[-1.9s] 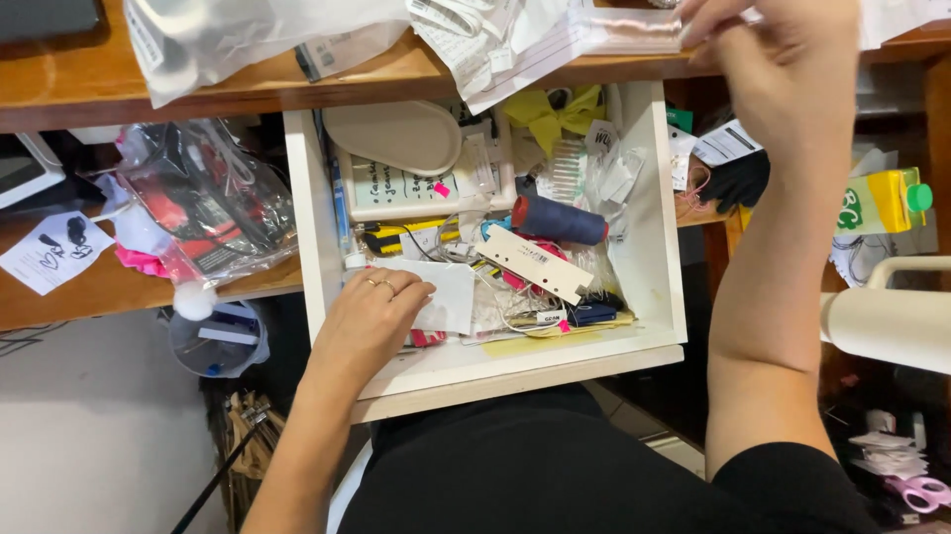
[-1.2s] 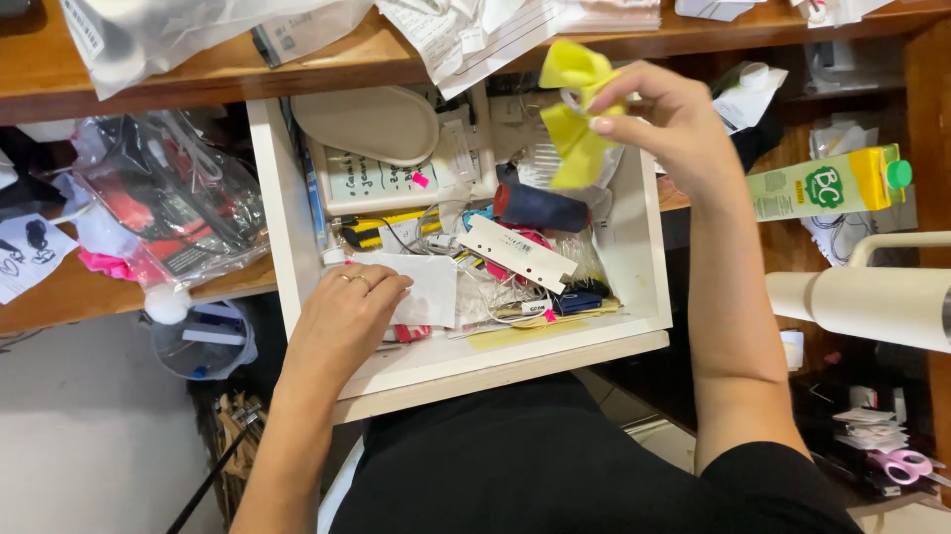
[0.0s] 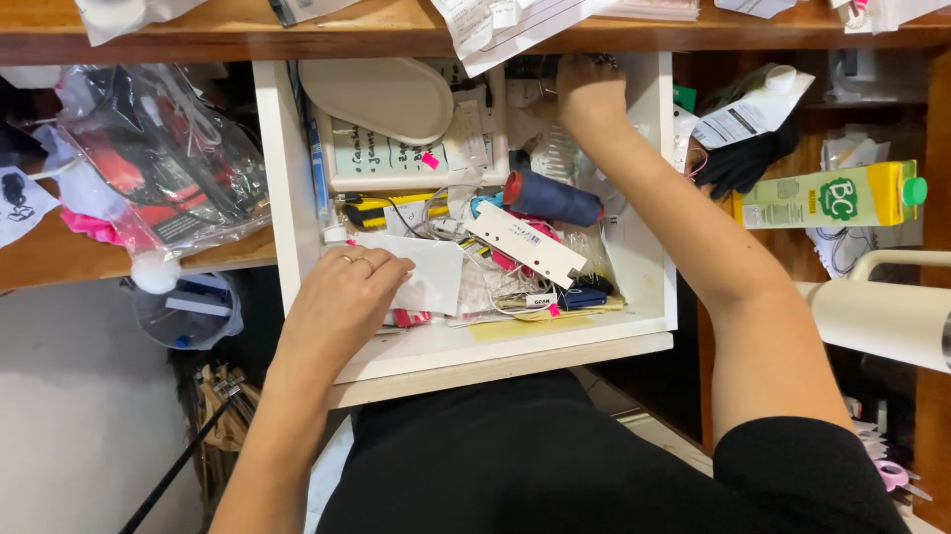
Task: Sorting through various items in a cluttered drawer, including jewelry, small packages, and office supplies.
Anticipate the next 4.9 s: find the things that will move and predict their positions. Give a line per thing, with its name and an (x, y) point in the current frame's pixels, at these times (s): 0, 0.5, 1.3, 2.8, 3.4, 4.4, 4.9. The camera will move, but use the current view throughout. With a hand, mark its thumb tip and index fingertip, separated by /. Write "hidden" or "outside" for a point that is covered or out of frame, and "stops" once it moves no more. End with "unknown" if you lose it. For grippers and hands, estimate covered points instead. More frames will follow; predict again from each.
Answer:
small clear plastic jewelry bag: (541, 133) (502, 136) (547, 192) hidden hidden hidden hidden
left hand: (399, 279)/(404, 269) (403, 277)/(408, 270) (488, 237)/(490, 246) (442, 234)/(448, 232) (436, 235)/(439, 241) stops
right hand: (537, 106)/(567, 95) (547, 155)/(550, 148) (604, 194)/(601, 208) unknown

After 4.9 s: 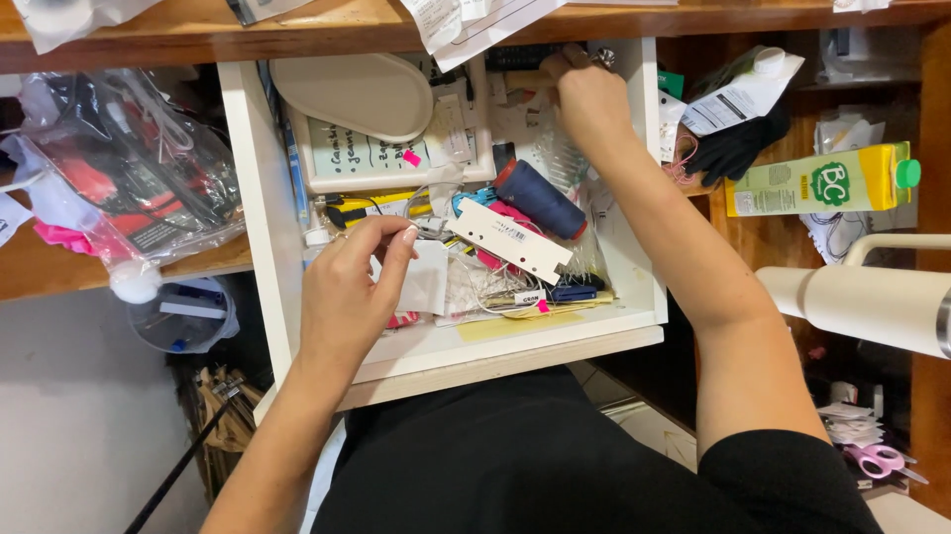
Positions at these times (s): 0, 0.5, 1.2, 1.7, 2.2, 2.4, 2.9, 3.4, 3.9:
crumpled white receipt: hidden hidden (612, 156) (617, 119) (472, 245) (435, 215) (376, 187) (436, 230) (442, 233)
left hand: (407, 236)/(410, 240) (404, 234)/(406, 237) (404, 230)/(405, 234) (406, 231)/(405, 233) (452, 263)/(451, 258) (415, 237)/(415, 227) (353, 216)/(345, 217) (378, 222)/(388, 212) (361, 215)/(372, 210)
right hand: (571, 104)/(564, 94) (593, 108)/(584, 101) (623, 125)/(622, 105) (644, 120)/(657, 113) (508, 225)/(494, 205) (582, 173)/(598, 152) (616, 173)/(622, 169) (452, 196)/(457, 180) (451, 192)/(450, 177)

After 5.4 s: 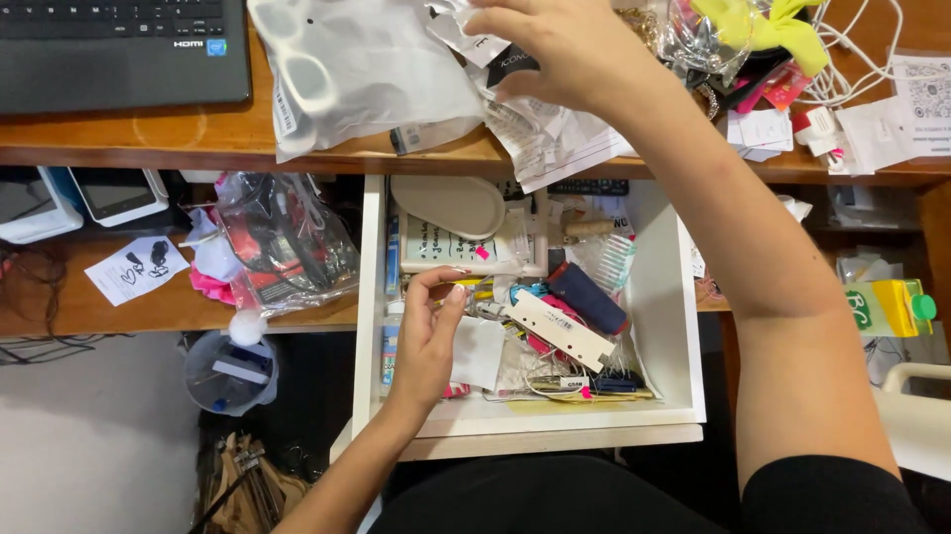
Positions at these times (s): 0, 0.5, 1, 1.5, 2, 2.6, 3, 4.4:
flat white square pouch: (473, 352) (473, 352) (464, 357) (467, 217) stops
navy blue thread spool: (588, 298) (588, 298) (582, 300) (577, 289) (539, 239) (511, 248) (505, 255) (505, 255)
long white card with holes: (562, 329) (562, 329) (562, 329) (562, 329) (562, 329) (562, 329) (559, 332) (585, 244)
left hand: (458, 294)/(460, 275) (414, 278)/(411, 262) (447, 333)/(451, 320) (451, 250)/(463, 238) (409, 290)/(403, 278) (446, 299)/(438, 279) (459, 303)/(469, 295) (444, 372)/(447, 382)
right hand: (507, 87)/(480, 29) (609, 207)/(596, 183) (576, 308)/(576, 270) (565, 313)/(578, 269) (536, 249)/(536, 216) (520, 263)/(518, 214) (546, 297)/(542, 266) (593, 260)/(609, 252)

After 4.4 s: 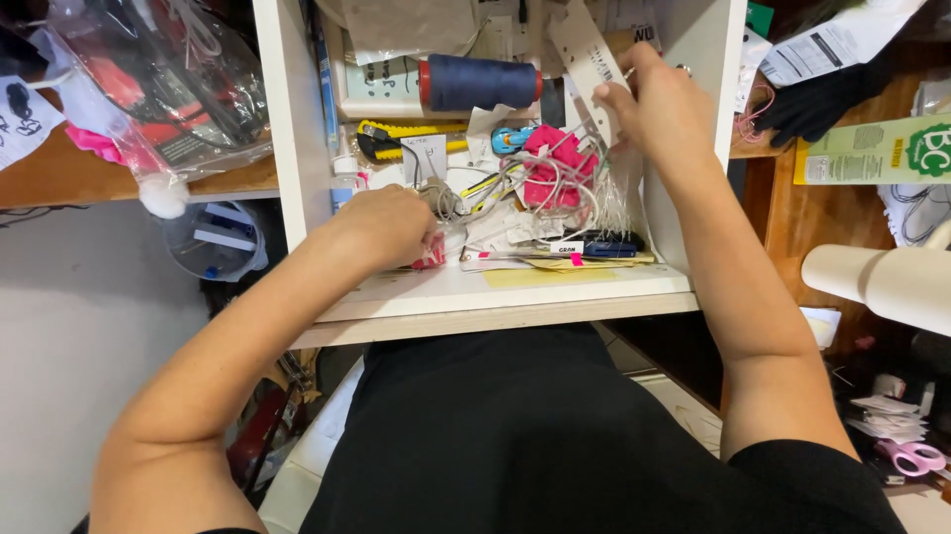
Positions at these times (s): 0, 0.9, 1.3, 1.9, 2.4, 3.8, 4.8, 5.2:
long white card with holes: (590, 67) (567, 76) hidden hidden hidden hidden hidden hidden
pink fabric tangled with white cable: (557, 166) (556, 181) (615, 67) (601, 62) (588, 75) stops
pale yellow plastic bag: (594, 263) (594, 263) (594, 263) (594, 263) (594, 263) (594, 263) (564, 246) (585, 207)
yellow and black utility knife: (480, 187) (480, 187) (480, 187) (534, 167) (522, 156) (526, 151) (525, 150) hidden
clear pen with white label and pink tag: (562, 248) (562, 248) (562, 248) (562, 248) (562, 248) (562, 248) (554, 230) hidden
left hand: (408, 242)/(414, 253) (405, 191)/(399, 175) (472, 163)/(471, 142) (472, 207)/(507, 199) (475, 184)/(492, 190) (493, 156)/(478, 158) (491, 156)/(480, 161) (534, 149)/(519, 143)
right hand: (599, 90)/(621, 77) (561, 199)/(547, 158) (630, 80)/(632, 69) (616, 61)/(616, 56) (555, 218)/(552, 203) (576, 239)/(571, 232) (575, 251)/(577, 223) (579, 175)/(593, 177)

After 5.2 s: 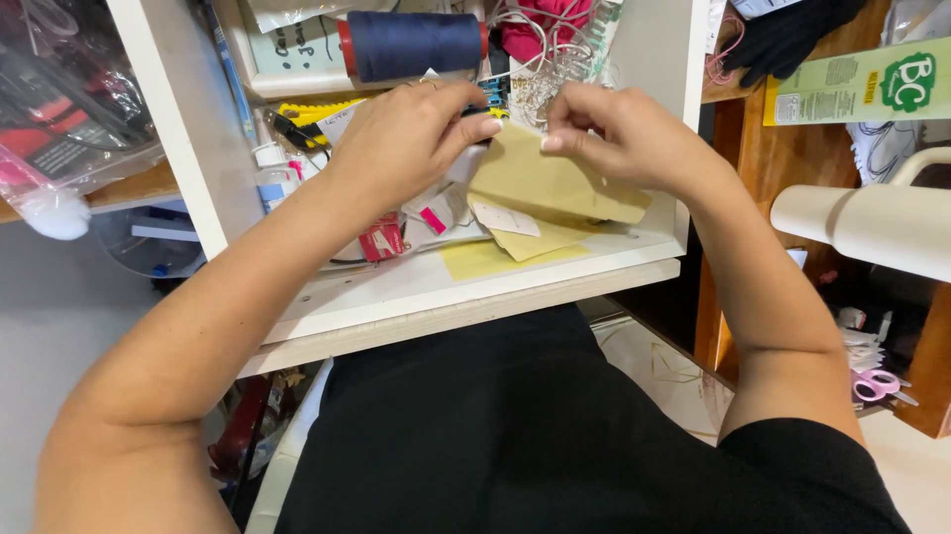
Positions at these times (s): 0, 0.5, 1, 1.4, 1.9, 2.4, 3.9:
pale yellow plastic bag: (553, 185) (532, 141) (456, 73) (464, 111) (463, 77) (455, 75) (479, 30)
left hand: (489, 120)/(472, 112) (497, 109)/(472, 107) outside outside (383, 126)/(390, 112) (245, 104)/(280, 148) (141, 70)/(199, 127)
right hand: (542, 145)/(559, 145) (568, 70)/(571, 81) (586, 101)/(551, 8) (544, 110)/(509, 88) (596, 56)/(566, 100) (647, 18)/outside unknown

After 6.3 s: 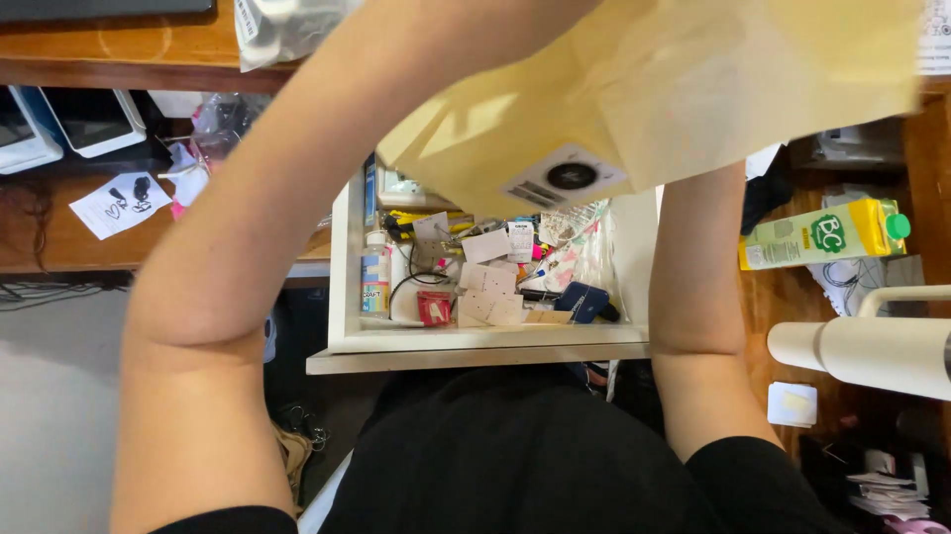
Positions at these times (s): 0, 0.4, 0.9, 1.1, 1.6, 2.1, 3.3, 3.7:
pale yellow plastic bag: (654, 89) (614, 115) (648, 168) (628, 249) (535, 217) (513, 175) stops
small white card with round black logo: (562, 178) (541, 170) (569, 260) (491, 283) (243, 312) (504, 213) (797, 340) (798, 410)
left hand: (601, 31)/(587, 37) (592, 201)/(554, 123) (555, 254)/(549, 249) (470, 271)/(468, 278) (210, 304)/(206, 298) (492, 208)/(478, 207) (455, 278)/(458, 271) (488, 204)/(491, 203)
right hand: (563, 63)/outside (589, 99)/(630, 67) (654, 101)/(691, 89) (640, 134)/(668, 130) (635, 145)/(656, 137) (539, 234)/(536, 195) (813, 346)/(822, 343) (804, 429)/(827, 422)

